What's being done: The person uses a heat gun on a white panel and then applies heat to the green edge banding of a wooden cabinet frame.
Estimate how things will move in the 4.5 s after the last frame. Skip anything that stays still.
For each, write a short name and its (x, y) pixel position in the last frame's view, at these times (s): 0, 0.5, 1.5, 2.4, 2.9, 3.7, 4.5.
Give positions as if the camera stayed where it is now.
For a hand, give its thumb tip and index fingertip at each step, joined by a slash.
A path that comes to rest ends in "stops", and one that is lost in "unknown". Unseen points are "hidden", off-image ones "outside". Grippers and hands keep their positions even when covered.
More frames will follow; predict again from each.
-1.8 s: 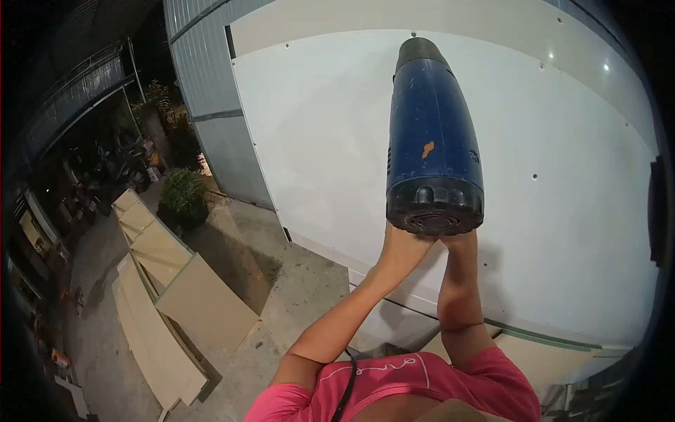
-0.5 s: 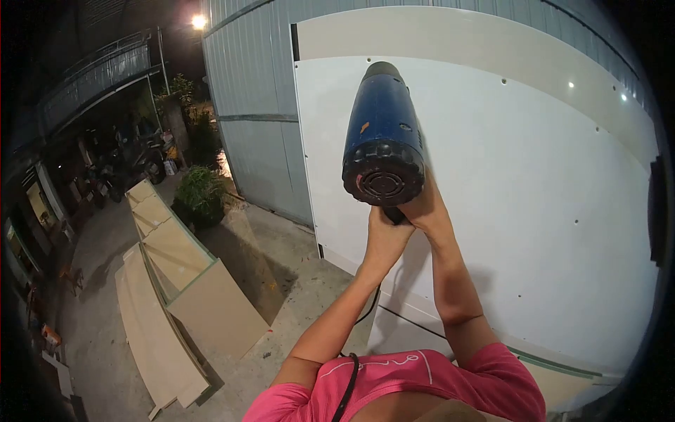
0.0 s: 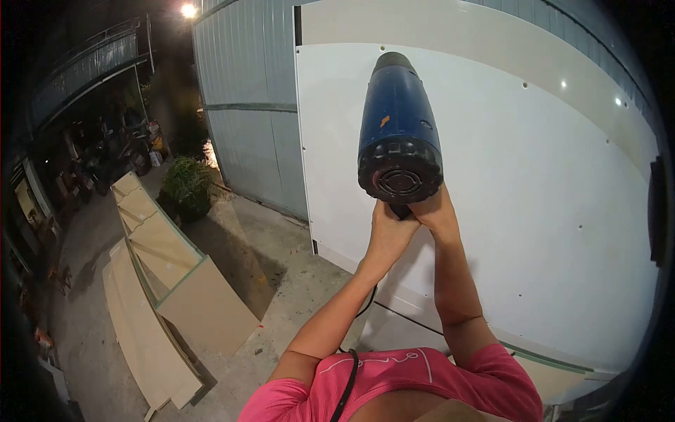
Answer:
blue corded heat gun: (399, 131) (401, 137) (469, 319) (487, 344) (502, 322) (518, 330) (530, 333)
left hand: (423, 212)/(408, 184) (417, 209)/(400, 181) (433, 359)/(450, 341) (465, 377)/(473, 355) (471, 381)/(472, 369) (501, 378)/(495, 373) (516, 382)/(508, 375)

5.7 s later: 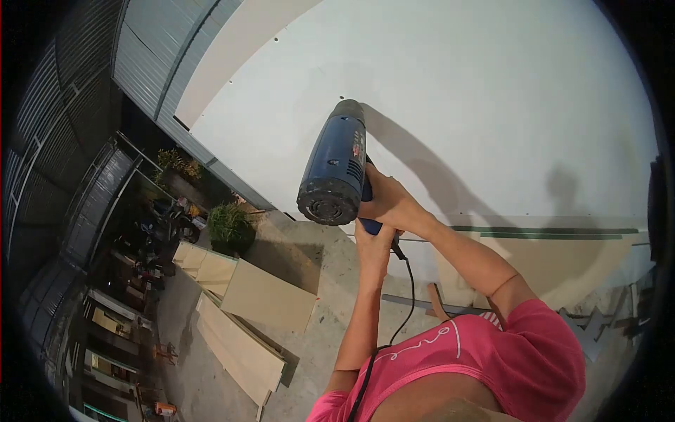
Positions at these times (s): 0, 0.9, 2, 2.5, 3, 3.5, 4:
blue corded heat gun: (337, 165) (330, 62) (361, 24) outside (540, 6) (543, 11) (534, 75)
left hand: (394, 214)/(379, 202) (414, 148)/(391, 129) (446, 119)/(423, 99) (515, 113)/(489, 90) (566, 114)/(543, 92) (568, 121)/(545, 95) (537, 170)/(493, 90)
right hand: (350, 208)/(358, 178) (341, 126)/(362, 83) (377, 83)/(388, 46) (467, 46)/(466, 17) (546, 47)/(537, 19) (549, 53)/(538, 20) (511, 85)/(496, 75)

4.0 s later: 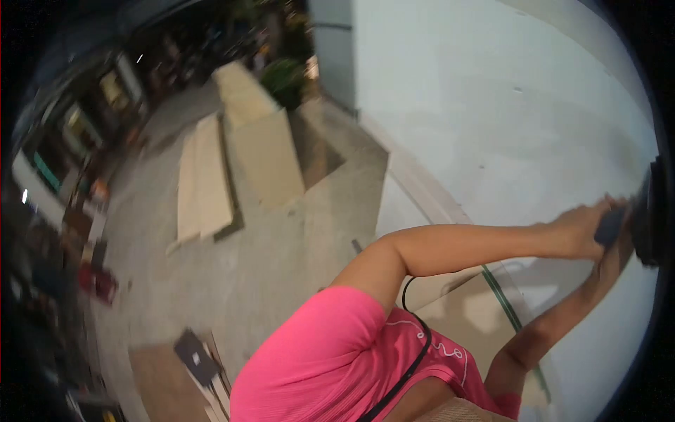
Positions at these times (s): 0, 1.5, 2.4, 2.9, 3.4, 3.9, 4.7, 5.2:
blue corded heat gun: (633, 219) (256, 148) (284, 98) (280, 94) (274, 91) (270, 87) (272, 79) (269, 77)
left hand: (599, 259)/(614, 198) (262, 161)/(262, 161) (285, 94)/(284, 102) (278, 90)/(278, 97) (272, 88)/(273, 94) (267, 79)/(273, 88) (274, 71)/(282, 74) (272, 70)/(278, 72)
right hand: (619, 209)/(616, 196) (255, 160)/(256, 148) (286, 104)/(287, 107) (280, 100)/(282, 105) (274, 96)/(274, 100) (272, 94)/(271, 98) (278, 79)/(281, 84) (274, 74)/(277, 80)

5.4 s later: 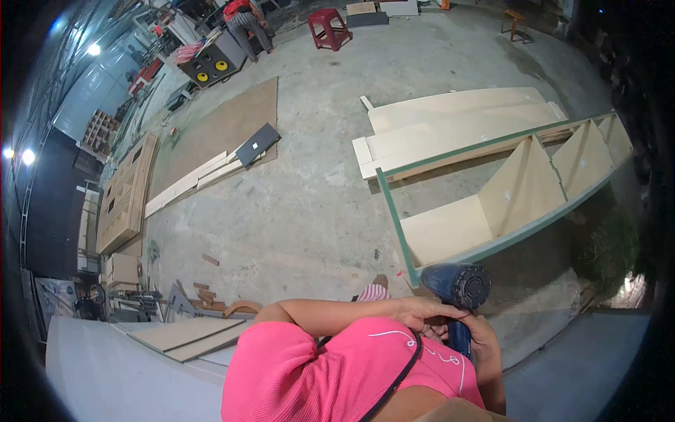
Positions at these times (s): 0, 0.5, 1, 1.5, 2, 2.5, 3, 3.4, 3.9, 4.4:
blue corded heat gun: (457, 289) (491, 295) (546, 312) (590, 262) (596, 219) (597, 215) (601, 213) (601, 213) (599, 216) (596, 220)
left hand: (466, 311)/(458, 326) (491, 318)/(490, 315) (549, 339)/(547, 322) (593, 288)/(587, 270) (607, 235)/(601, 226) (609, 234)/(604, 224) (617, 228)/(608, 222) (612, 227)/(608, 224) (609, 232)/(603, 227) (602, 235)/(596, 232)
right hand: (456, 311)/(444, 314) (493, 321)/(484, 307) (536, 336)/(535, 322) (583, 284)/(583, 276) (594, 238)/(592, 230) (593, 238)/(591, 229) (600, 240)/(596, 228) (608, 249)/(604, 230) stops

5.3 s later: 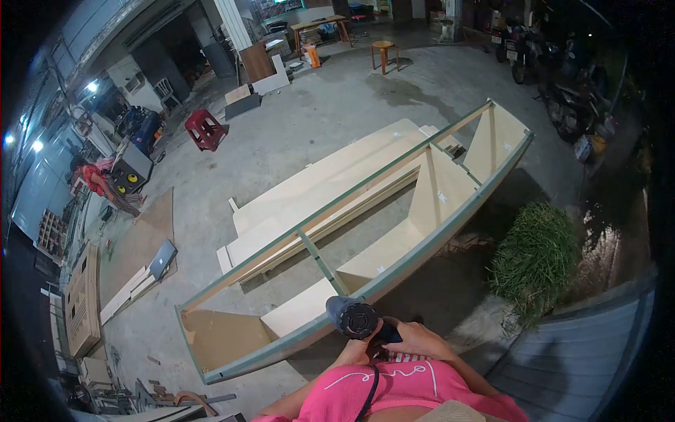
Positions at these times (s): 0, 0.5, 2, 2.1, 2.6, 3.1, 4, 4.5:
blue corded heat gun: (354, 319) (361, 311) (481, 238) (495, 232) (510, 190) (510, 182) (525, 164) (543, 121)
left hand: (380, 321)/(378, 321) (387, 309)/(385, 309) (495, 254)/(487, 244) (508, 248)/(502, 238) (524, 203)/(517, 198) (526, 189)/(520, 191) (536, 185)/(526, 181) (541, 172)/(528, 167)
right hand: (385, 347)/(387, 324) (400, 334)/(392, 308) (490, 273)/(491, 253) (499, 267)/(501, 250) (514, 222)/(518, 210) (520, 203)/(521, 198) (529, 178)/(527, 181) (540, 127)/(538, 132)

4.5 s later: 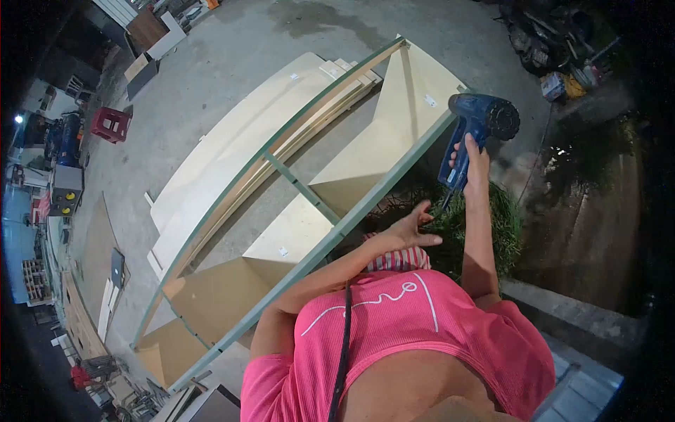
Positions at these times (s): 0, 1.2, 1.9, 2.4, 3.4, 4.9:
blue corded heat gun: (480, 120) (486, 95) (445, 50) (423, 42) (340, 77) (253, 186)
left hand: (438, 237)/(426, 202) (415, 198)/(408, 198) (405, 168)/(407, 177) (400, 155)/(403, 158) (353, 231)/(358, 228) (323, 300)/(326, 300)
right hand: (467, 135)/(463, 140) (479, 98)/(474, 104) (441, 57)/(436, 63) (418, 47)/(415, 56) (354, 95)/(349, 106) (266, 207)/(275, 205)

